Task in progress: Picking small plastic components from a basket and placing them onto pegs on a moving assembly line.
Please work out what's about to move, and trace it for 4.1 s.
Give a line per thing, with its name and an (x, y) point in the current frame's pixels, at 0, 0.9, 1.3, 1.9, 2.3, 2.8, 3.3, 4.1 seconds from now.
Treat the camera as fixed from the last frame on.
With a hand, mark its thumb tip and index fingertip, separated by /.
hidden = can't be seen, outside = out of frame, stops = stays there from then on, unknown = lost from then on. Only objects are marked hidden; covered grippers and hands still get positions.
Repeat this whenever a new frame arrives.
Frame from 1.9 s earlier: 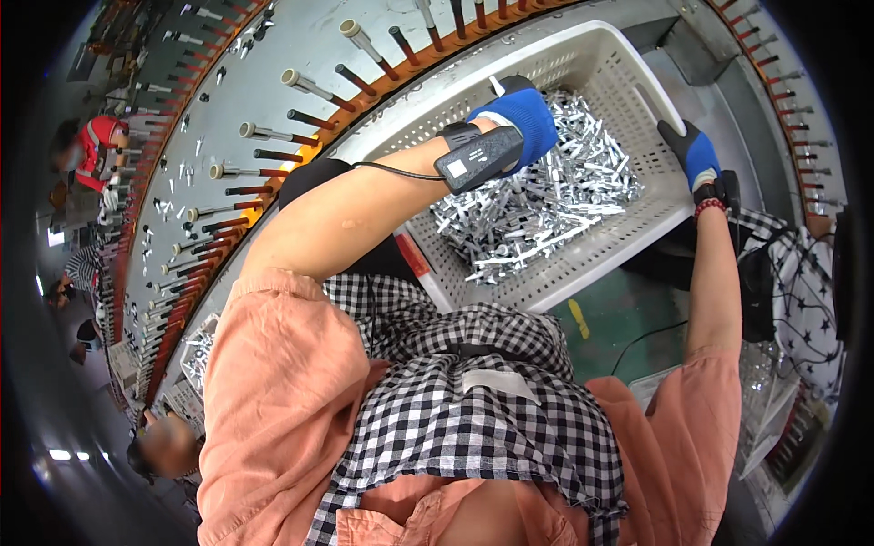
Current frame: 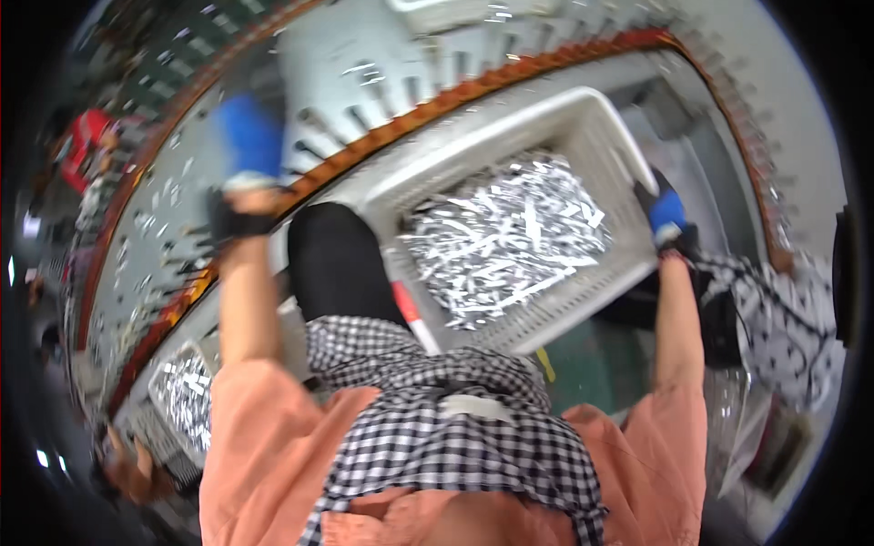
white plastic basket of silver parts: (508, 225) (509, 218) (509, 218) (509, 218) (514, 226) (509, 222) (529, 225) (522, 216)
small silver plastic component: hidden hidden hidden hidden hidden outside (579, 9) hidden
left hand: (265, 103)/(269, 88) (181, 194)/(206, 199) (336, 155)/(370, 140) (401, 175)/(392, 172) (476, 153)/(464, 134) (463, 143)/(449, 138) (487, 150)/(475, 141) (483, 146)/(469, 143)
right hand: (641, 178)/(654, 163) (239, 144)/(240, 149) (428, 98)/(417, 91) (513, 14)/(497, 0) (458, 76)/(450, 80) (449, 16)/(455, 31) outside outside/(572, 1)

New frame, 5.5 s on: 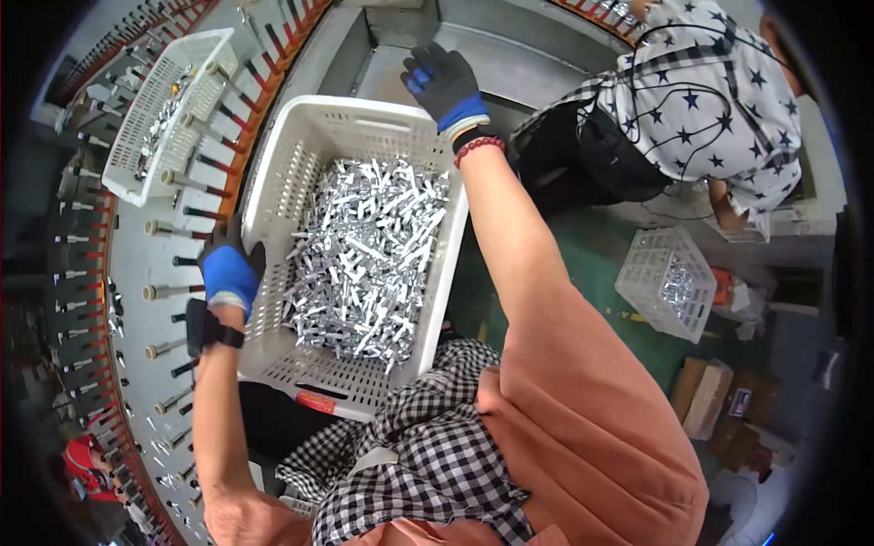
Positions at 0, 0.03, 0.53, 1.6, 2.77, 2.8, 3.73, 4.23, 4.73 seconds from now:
white plastic basket of silver parts: (355, 257) (355, 257) (355, 257) (355, 257) (353, 259) (354, 260) (348, 260) (369, 256) (380, 246)
left hand: (261, 237)/(247, 215) (259, 233)/(244, 200) (437, 166)/(464, 110) (134, 184)/(142, 165) (246, 208)/(241, 206) (256, 212)/(255, 204) (159, 133)/(158, 109) (173, 142)/(190, 169) (294, 113)/(330, 97)
right hand: (460, 52)/(436, 41) (459, 53)/(434, 42) (426, 51)/(405, 49) (445, 60)/(416, 60) (401, 100)/(402, 89) (396, 101)/(402, 93) (403, 107)/(396, 89) (375, 98)/(397, 114) (438, 60)/(429, 49)

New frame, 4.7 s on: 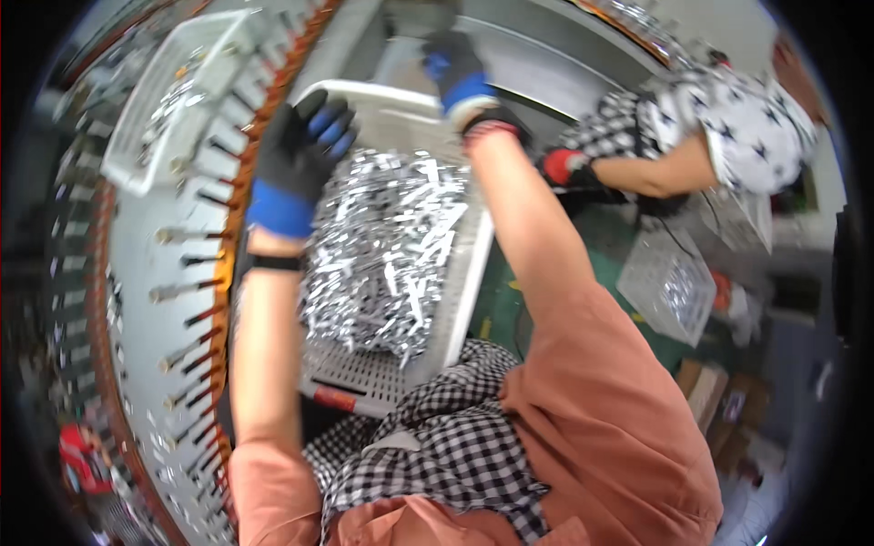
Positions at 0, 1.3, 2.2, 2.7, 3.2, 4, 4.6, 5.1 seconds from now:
white plastic basket of silver parts: (382, 248) (354, 280) (368, 313) (381, 295) (383, 284) (384, 289) (376, 295) (356, 291)
small silver plastic component: hidden (177, 199) (155, 199) hidden hidden hidden hidden hidden
left hand: (283, 113)/(321, 94) (261, 289)/(247, 300) (117, 189)/(136, 162) (207, 205)/(209, 212) (150, 183)/(145, 153) (176, 281)/(194, 276) (277, 334)/(274, 309) (153, 285)/(174, 267)
right hand: (437, 45)/(427, 33) (431, 106)/(449, 104) (401, 117)/(422, 114) (439, 102)/(465, 109) (415, 115)/(435, 129) (445, 121)/(450, 129) (434, 121)/(445, 130) (518, 103)/(503, 80)

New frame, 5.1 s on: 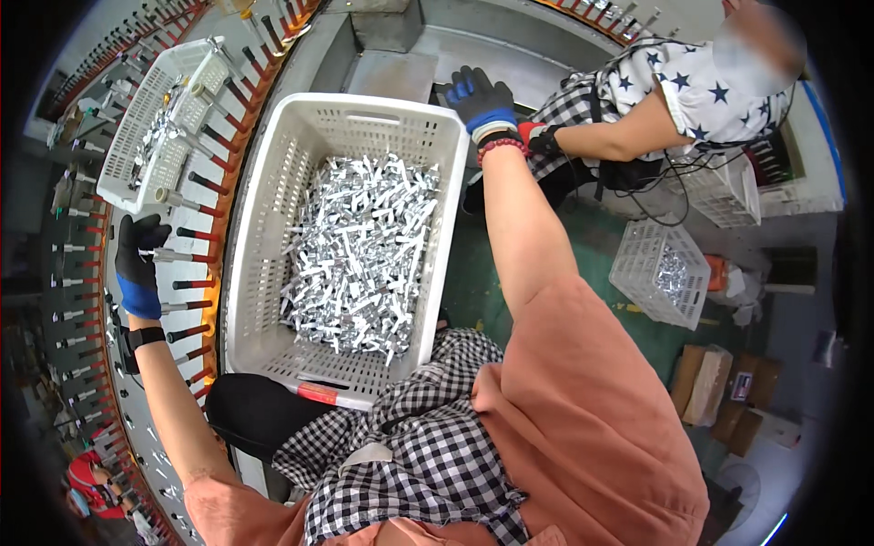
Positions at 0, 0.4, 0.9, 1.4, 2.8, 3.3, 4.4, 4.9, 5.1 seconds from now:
small silver plastic component: hidden hidden hidden (132, 225) (128, 267) hidden hidden hidden hidden
left hand: (116, 250)/(137, 239) (332, 242)/(337, 207) (383, 189)/(391, 151) (118, 313)/(133, 308) (110, 264)/(116, 241) (193, 267)/(196, 247) (106, 333)/(115, 319) (230, 348)/(231, 334) (233, 356)/(233, 343)
right hand: (451, 86)/(432, 69) (453, 77)/(430, 70) (402, 108)/(399, 105) (435, 81)/(412, 75) (420, 72)/(399, 76) (446, 73)/(420, 72) (364, 91)/(365, 86) (113, 288)/(122, 300) (105, 256)/(117, 291)

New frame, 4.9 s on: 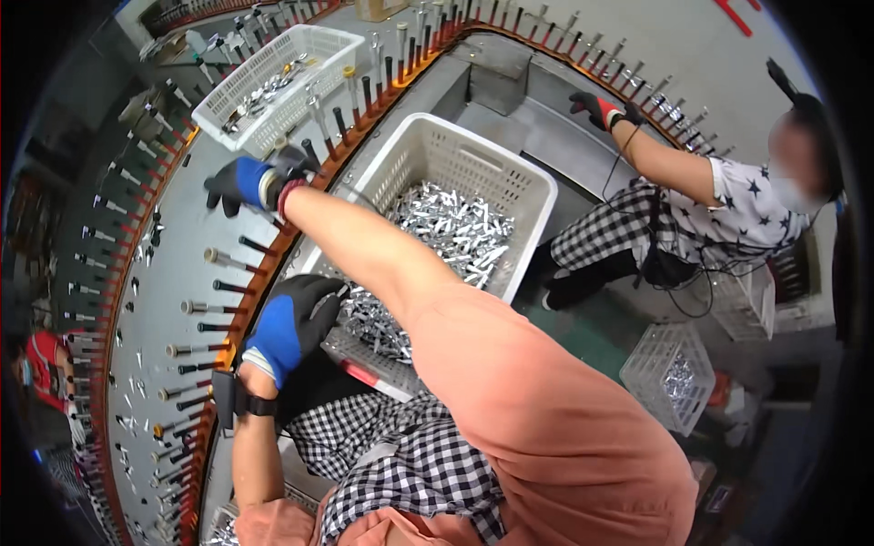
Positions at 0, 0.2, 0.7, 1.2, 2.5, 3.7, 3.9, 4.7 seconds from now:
white plastic basket of silver parts: (437, 246) (437, 246) (437, 246) (437, 246) (404, 261) (409, 261) (416, 259) (407, 264)
left hand: (323, 308)/(325, 295) (319, 315)/(321, 303) (375, 287)/(368, 287) (369, 307)/(363, 303) (211, 140)/(218, 131) (299, 161)/(305, 137) (211, 142)/(214, 120) (224, 142)/(233, 124)
right hand: (201, 196)/(204, 211) (222, 163)/(217, 202) (228, 136)/(227, 153) (315, 102)/(314, 84) (472, 150)/(480, 146) (470, 161)/(483, 154) (500, 163)/(511, 157) (492, 161)/(502, 153)

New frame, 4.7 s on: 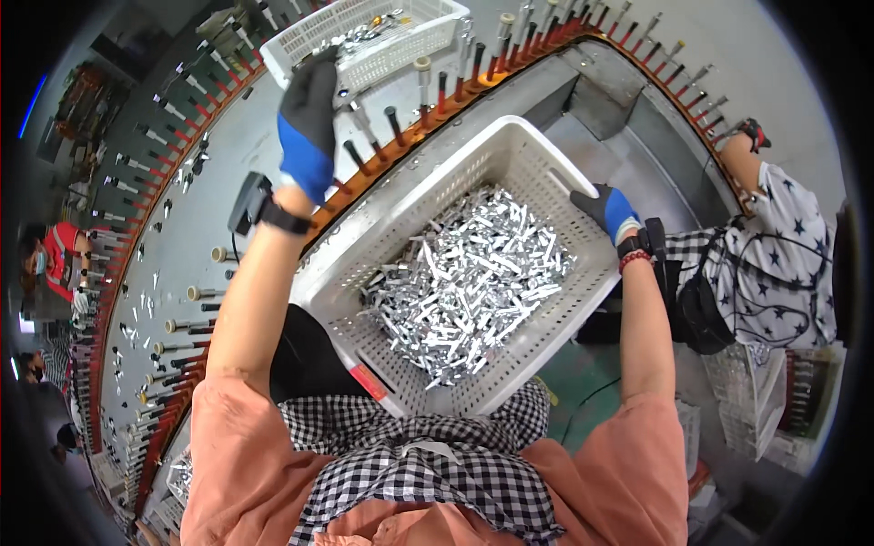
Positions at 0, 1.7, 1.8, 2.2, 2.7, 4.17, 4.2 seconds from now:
white plastic basket of silver parts: (457, 273) (454, 302) (462, 302) (450, 297) (481, 249) (481, 275) (479, 278)
left hand: (339, 77)/(350, 65) (547, 177)/(537, 149) (523, 242)/(523, 225) (487, 329)/(506, 315) (443, 337)/(461, 320) (385, 229)/(367, 235) (387, 228)/(369, 233)
right hand: (573, 195)/(581, 191) (570, 188)/(585, 185) (566, 187)/(580, 183) (563, 193)/(576, 191) (605, 187)/(607, 175) (429, 37)/(401, 44) (446, 24)/(419, 27)

